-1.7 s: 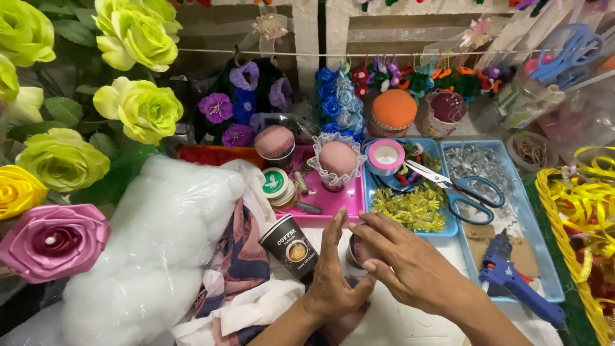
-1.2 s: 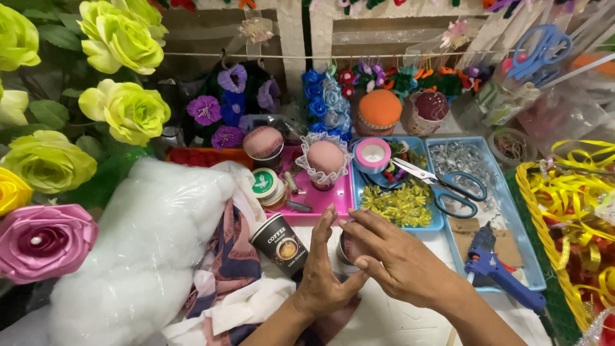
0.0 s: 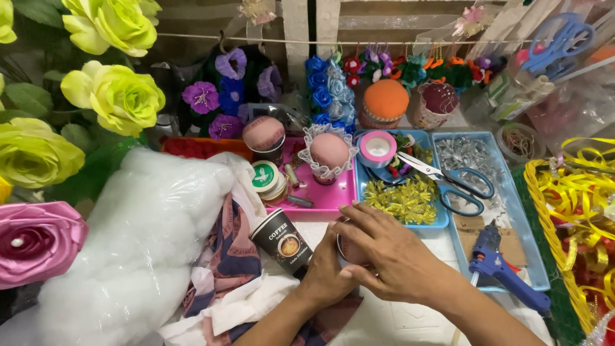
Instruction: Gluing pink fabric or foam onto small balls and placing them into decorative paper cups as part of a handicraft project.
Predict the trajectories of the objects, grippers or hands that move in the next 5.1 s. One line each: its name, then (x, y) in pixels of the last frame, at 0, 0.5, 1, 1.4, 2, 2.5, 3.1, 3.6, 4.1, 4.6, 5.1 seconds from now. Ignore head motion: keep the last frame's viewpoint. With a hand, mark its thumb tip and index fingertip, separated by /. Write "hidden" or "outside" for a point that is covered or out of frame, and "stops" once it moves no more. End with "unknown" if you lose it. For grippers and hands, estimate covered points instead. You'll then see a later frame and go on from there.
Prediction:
left hand: (371, 268)/(349, 219) (366, 261)/(350, 220) (371, 263)/(349, 219) (375, 264)/(348, 217) (372, 262)/(347, 214) (374, 257)/(351, 219) (373, 264)/(350, 219) (376, 265)/(351, 217) (370, 268)/(350, 233) (371, 266)/(349, 227) (372, 265)/(346, 221)
right hand: (342, 271)/(332, 229) (339, 264)/(331, 228) (332, 255)/(328, 224) (348, 246)/(327, 219) (328, 250)/(322, 229) (337, 256)/(319, 223) (354, 262)/(328, 219) (371, 253)/(344, 200) (337, 256)/(328, 236) (337, 249)/(327, 234) (335, 249)/(325, 235)

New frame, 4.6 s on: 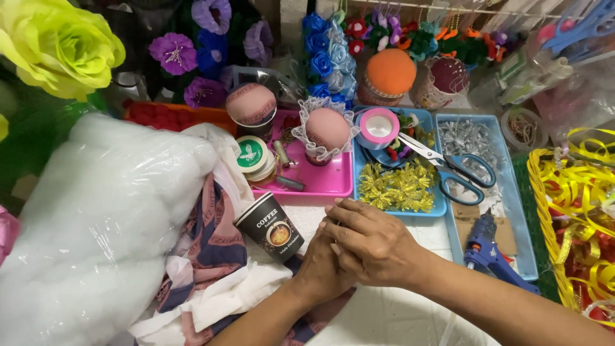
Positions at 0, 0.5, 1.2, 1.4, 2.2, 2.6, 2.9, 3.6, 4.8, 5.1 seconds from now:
orange pincushion: (389, 76) (389, 76) (389, 76) (389, 76) (389, 76) (389, 76) (381, 70) (369, 73) (374, 77) (374, 77)
maroon pincushion with pins: (446, 81) (446, 81) (446, 81) (446, 81) (446, 81) (446, 81) (446, 81) (446, 81) (420, 77) (429, 71)
right hand: (337, 243)/(325, 225) (334, 243)/(322, 226) (344, 225)/(338, 166) (324, 161)/(330, 102) (467, 41)/(475, 23) (439, 45)/(448, 53) (374, 76)/(392, 42) (365, 69)/(387, 53) (430, 56)/(423, 85) (447, 40)/(463, 78)

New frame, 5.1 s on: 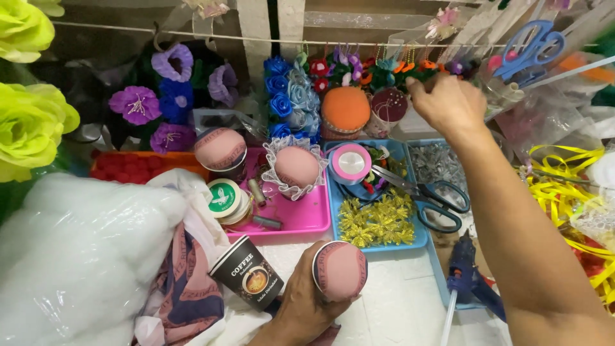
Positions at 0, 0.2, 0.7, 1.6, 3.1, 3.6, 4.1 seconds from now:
pink pincushion with white lace trim: (295, 167) (295, 167) (290, 160) (421, 103) (425, 103) (421, 99) (433, 104)
right hand: (407, 76)/(427, 109) (322, 138)/(335, 95) (290, 184)/(288, 145) (410, 114)/(426, 86) (418, 116)/(427, 89) (409, 104)/(421, 91) (464, 129)/(458, 122)

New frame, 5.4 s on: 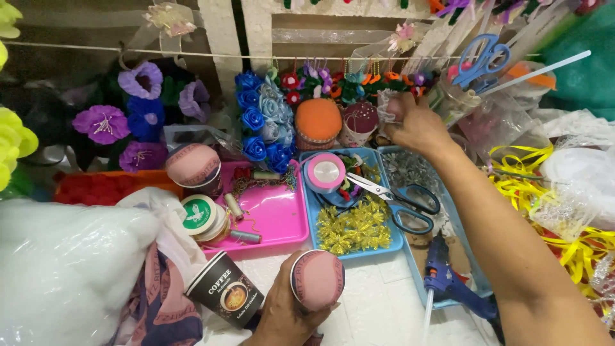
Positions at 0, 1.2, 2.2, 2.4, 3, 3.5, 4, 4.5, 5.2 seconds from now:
paper cup with pink fabric ball: (317, 280) (319, 284) (260, 192) (270, 190) (270, 190) (270, 190) (270, 190) (270, 190) (270, 183)
pink pincushion with white lace trim: (393, 109) (407, 119) stops
black paper coffee cup: (227, 290) (227, 290) (227, 290) (227, 290) (227, 301) (264, 314) (232, 296) (253, 321) (253, 321)
black paper coffee cup: hidden hidden hidden hidden hidden (269, 277) (322, 257) (322, 298) (331, 310)
left hand: (334, 303)/(304, 250) (333, 309)/(300, 254) (324, 294)/(302, 253) (328, 305)/(317, 270) (245, 313)/(194, 289) (290, 317)/(237, 257) (266, 290)/(217, 244) (280, 215)/(227, 173) (290, 207)/(256, 166)
right hand: (383, 127)/(395, 98) (316, 331)/(290, 256) (256, 211)/(249, 167) (251, 218)/(246, 152) (220, 283)/(214, 265) (279, 300)/(291, 296) (350, 267)/(349, 272) (346, 328)/(336, 318) (274, 196)/(273, 152)

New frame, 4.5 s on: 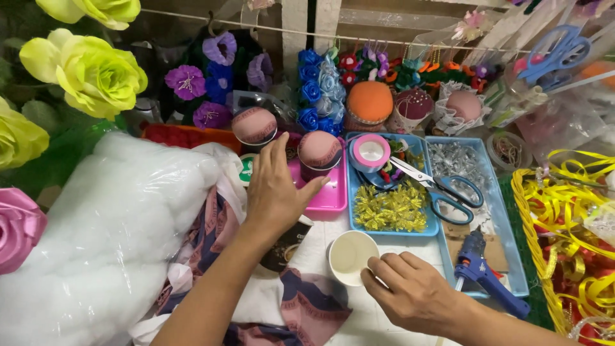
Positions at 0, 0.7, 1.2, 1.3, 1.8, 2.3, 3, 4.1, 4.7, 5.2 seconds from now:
paper cup with pink fabric ball: (319, 156) (319, 150) (316, 153) (316, 153) (318, 157) (320, 159) (321, 164) (319, 173) (326, 170) (327, 168)
black paper coffee cup: (353, 259) (359, 270) stops
left hand: (325, 178)/(283, 134) (334, 173)/(307, 134) (334, 172)/(311, 140) (334, 174)/(310, 141) (332, 177)/(311, 142) (330, 181)/(310, 141) (330, 193)/(322, 143) (330, 203)/(328, 149) stops
right hand: (374, 282)/(365, 274) (324, 157)/(326, 120) (326, 154)/(322, 137) (321, 158)/(319, 136) (332, 162)/(326, 145) (344, 159)/(331, 124) (334, 166)/(320, 130) (330, 185)/(321, 170) (327, 182)/(316, 153) (330, 176)/(323, 148)

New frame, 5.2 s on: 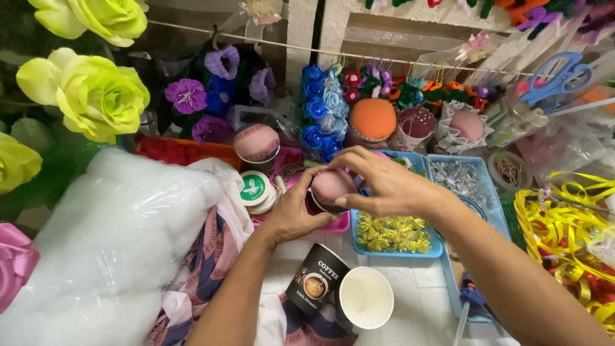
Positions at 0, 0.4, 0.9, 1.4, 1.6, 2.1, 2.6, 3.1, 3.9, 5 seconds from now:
left hand: (335, 223)/(330, 170) (326, 206)/(313, 153) (328, 209)/(313, 175) (329, 213)/(313, 177) (328, 213)/(313, 172) (336, 215)/(314, 151) (334, 216)/(328, 162) (332, 220)/(333, 163) (332, 217)/(330, 171) (335, 216)/(330, 173)
right hand: (337, 200)/(328, 169) (343, 200)/(335, 162) (339, 207)/(338, 172) (340, 210)/(338, 171) (339, 208)/(338, 170) (338, 188)/(324, 157) (336, 211)/(329, 185) (337, 211)/(337, 190) (345, 205)/(341, 171) (345, 199)/(341, 168)

